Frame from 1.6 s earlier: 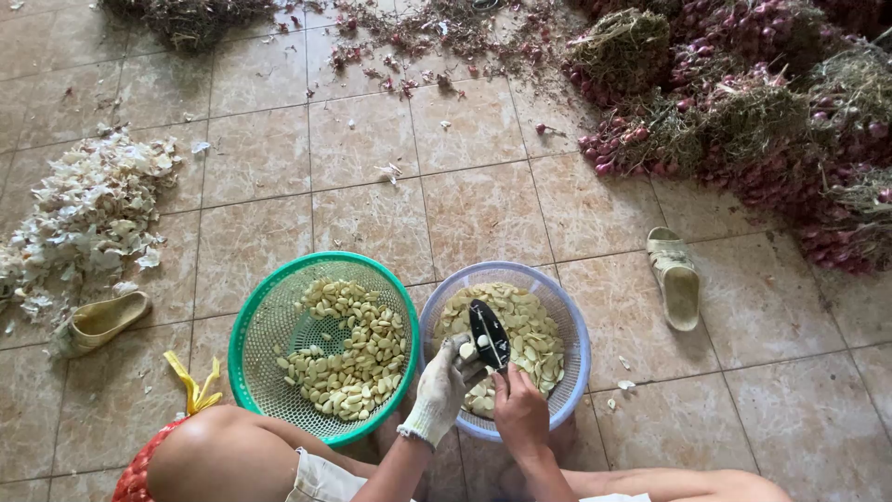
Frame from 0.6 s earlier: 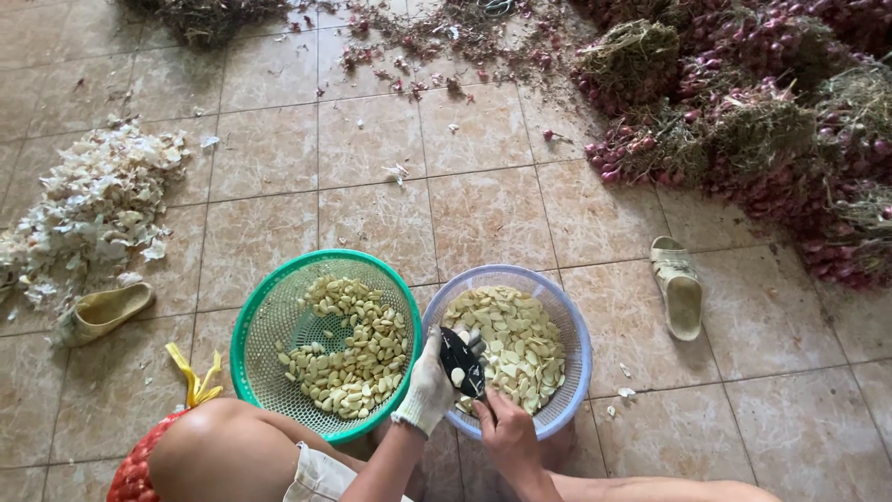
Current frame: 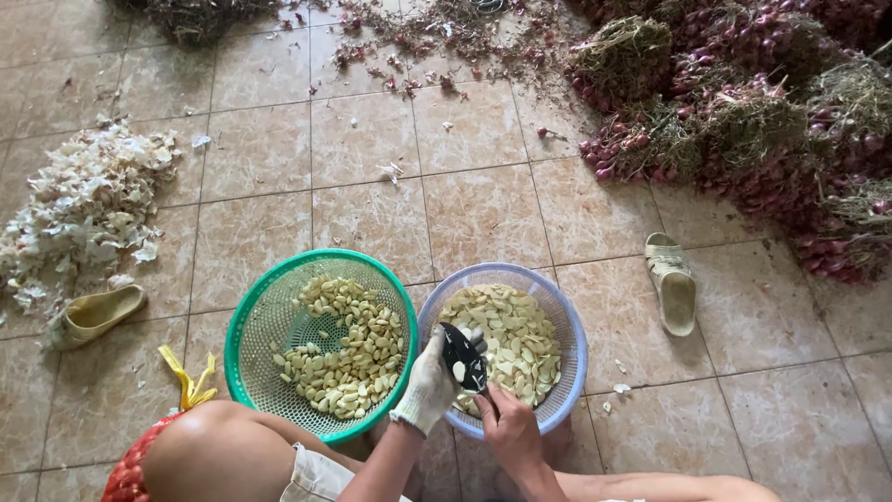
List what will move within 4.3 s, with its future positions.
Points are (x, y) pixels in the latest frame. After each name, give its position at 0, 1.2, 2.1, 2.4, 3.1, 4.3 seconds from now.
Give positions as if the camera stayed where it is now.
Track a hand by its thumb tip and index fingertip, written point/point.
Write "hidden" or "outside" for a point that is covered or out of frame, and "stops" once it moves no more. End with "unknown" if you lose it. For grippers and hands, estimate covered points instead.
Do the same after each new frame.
black handheld slicer: (464, 358) (488, 332) (493, 327) (489, 328) (462, 345) (463, 358)
left hand: (443, 327)/(464, 324) (469, 330)/(487, 353) (349, 323)/(353, 315) (321, 363)/(326, 364) (424, 330)/(432, 316) (441, 327)/(468, 322)
right hand: (476, 399)/(480, 385) (497, 374)/(511, 356) (504, 371)/(518, 349) (500, 372)/(514, 350) (477, 392)/(484, 374) (474, 400)/(483, 381)

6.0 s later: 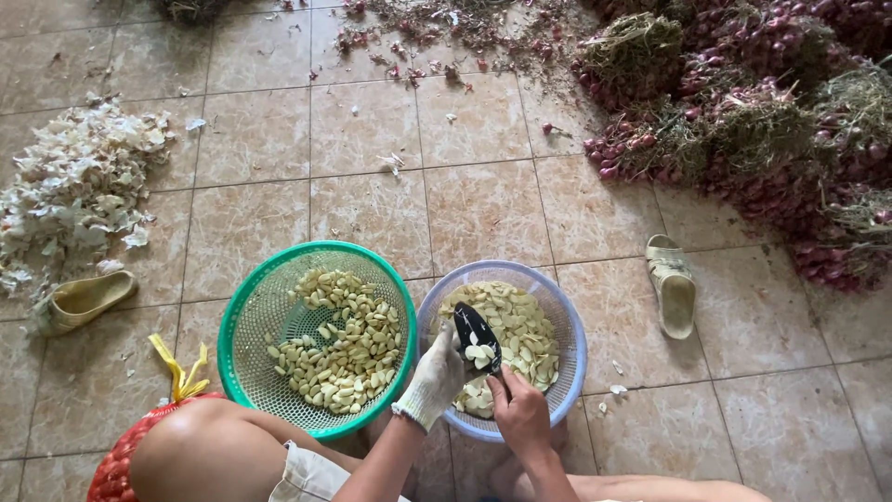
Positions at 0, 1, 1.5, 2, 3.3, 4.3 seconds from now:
black handheld slicer: (477, 337) (481, 334) (495, 322) (494, 325) (460, 349) (480, 338)
left hand: (449, 325)/(475, 322) (483, 346)/(484, 341) (317, 328)/(320, 330) (322, 332)/(320, 328) (437, 330)/(453, 335) (454, 334)/(476, 329)
right hand: (488, 382)/(502, 363) (500, 378)/(511, 354) (502, 370)/(518, 347) (499, 371)/(517, 351) (475, 393)/(479, 374) (488, 381)/(486, 374)

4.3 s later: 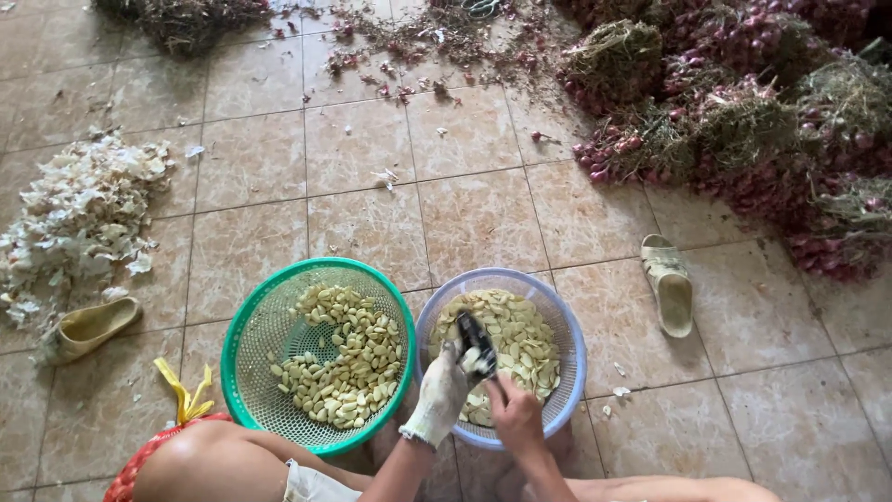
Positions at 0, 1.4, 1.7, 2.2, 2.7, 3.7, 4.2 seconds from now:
black handheld slicer: (477, 344) (473, 344) (475, 340) (496, 331) (482, 334) (460, 345) (466, 348)
left hand: (450, 342)/(472, 335) (447, 335)/(469, 339) (475, 344)/(483, 361) (471, 363)/(471, 356) (341, 357)/(339, 358) (441, 350)/(451, 341) (431, 336)/(441, 332)
right hand: (487, 387)/(484, 380) (487, 387)/(496, 368) (491, 384)/(503, 363) (509, 378)/(518, 355) (492, 380)/(507, 356) (472, 391)/(482, 372) (477, 395)/(484, 374)

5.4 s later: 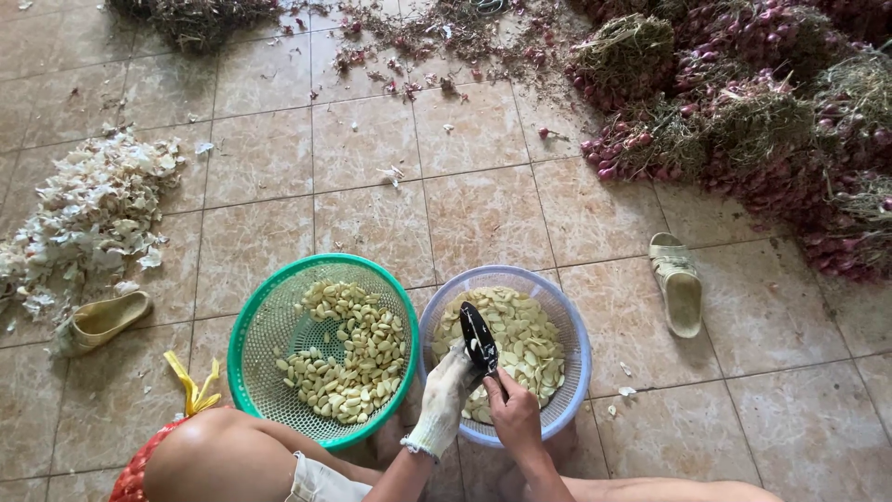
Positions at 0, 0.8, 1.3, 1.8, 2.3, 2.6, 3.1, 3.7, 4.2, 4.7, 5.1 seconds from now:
black handheld slicer: (478, 337) (466, 359) (486, 343) (484, 334) (535, 326) (536, 333) (506, 338) (474, 354) (468, 356) (466, 361) (473, 358)
left hand: (466, 352)/(475, 338) (444, 332)/(468, 333) (447, 336)/(473, 329) (450, 336)/(478, 331) (447, 332)/(449, 324) (476, 328)/(478, 312) (477, 315)/(483, 306) (457, 335)/(475, 338) (462, 334)/(455, 362) (447, 334)/(463, 335) (463, 337)/(465, 362)
right hand: (484, 383)/(494, 368) (481, 399)/(485, 387) (494, 387)/(501, 376) (493, 379)/(495, 377) (533, 371)/(538, 361) (536, 376)/(550, 370) (512, 382)/(515, 371) (490, 399)/(499, 378) (487, 398)/(495, 376) (480, 402)/(491, 382) (492, 398)/(502, 375)

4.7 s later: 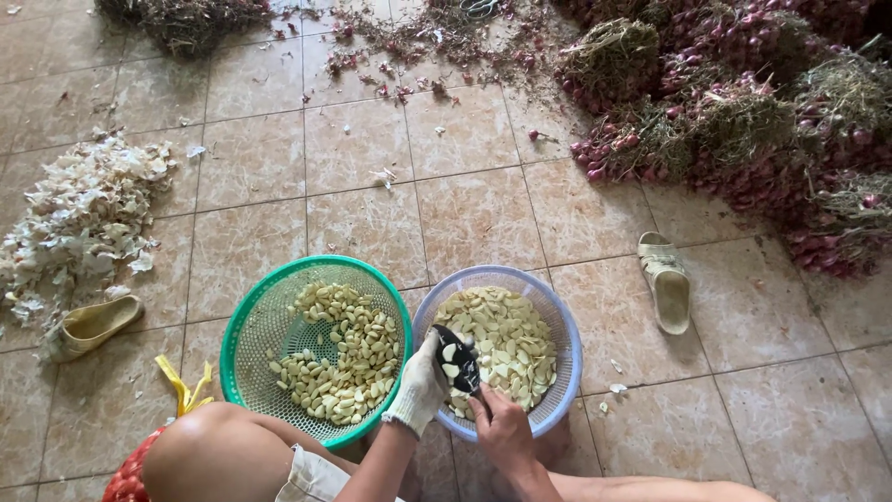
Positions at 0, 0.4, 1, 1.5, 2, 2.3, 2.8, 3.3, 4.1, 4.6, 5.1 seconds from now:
black handheld slicer: (456, 360) (463, 356) (462, 354) (487, 335) (495, 326) (492, 328) (483, 330) (476, 334) (468, 339) (463, 343) (458, 350)
left hand: (436, 333)/(452, 334) (452, 336)/(454, 361) (454, 336)/(466, 359) (478, 376)/(480, 374) (335, 328)/(334, 327) (338, 344)/(331, 343) (339, 348)/(340, 348) (422, 336)/(418, 323) (433, 328)/(458, 319) (448, 335)/(457, 350) (452, 335)/(465, 349)
right hand: (470, 399)/(480, 380) (481, 395)/(491, 372) (482, 394)/(490, 372) (502, 383)/(513, 359) (504, 374)/(521, 354) (499, 374)/(516, 354) (492, 376)/(507, 357) (484, 383)/(497, 365) (478, 386)/(489, 366) stops

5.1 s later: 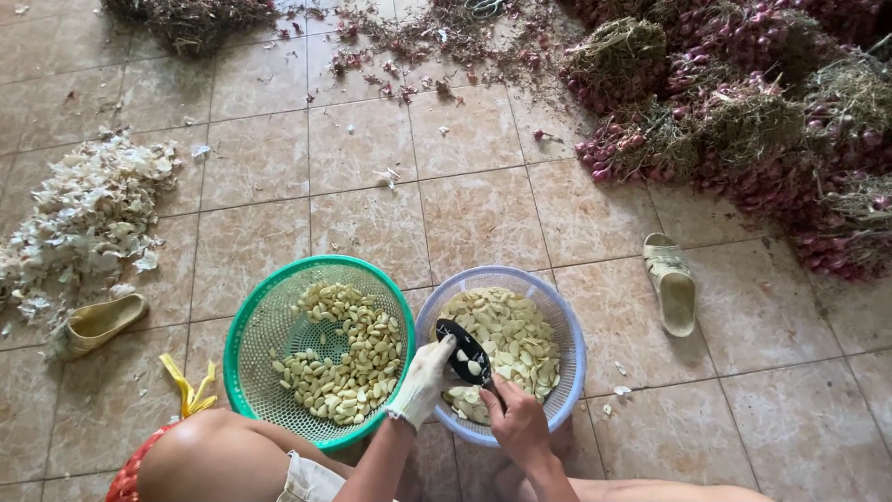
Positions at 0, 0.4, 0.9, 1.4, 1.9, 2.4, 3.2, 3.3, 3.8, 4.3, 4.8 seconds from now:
black handheld slicer: (463, 351) (468, 350) (473, 348) (498, 336) (499, 330) (492, 330) (480, 336) (473, 340) (458, 352) stops
left hand: (456, 337)/(470, 351) (451, 334)/(469, 333) (467, 332)/(472, 368) (489, 358)/(474, 362) (376, 308)/(386, 306) (338, 319)/(339, 325) (435, 329)/(432, 323) (433, 328)/(433, 324) (416, 320)/(437, 315) (432, 334)/(444, 327) (439, 341)/(446, 357)
right hand: (483, 392)/(490, 372) (485, 393)/(492, 375) (491, 389)/(502, 367) (513, 381)/(522, 357) (509, 374)/(524, 352) (501, 372)/(516, 351) (489, 386)/(500, 369) (483, 390)/(495, 371) (471, 399)/(480, 377) stops

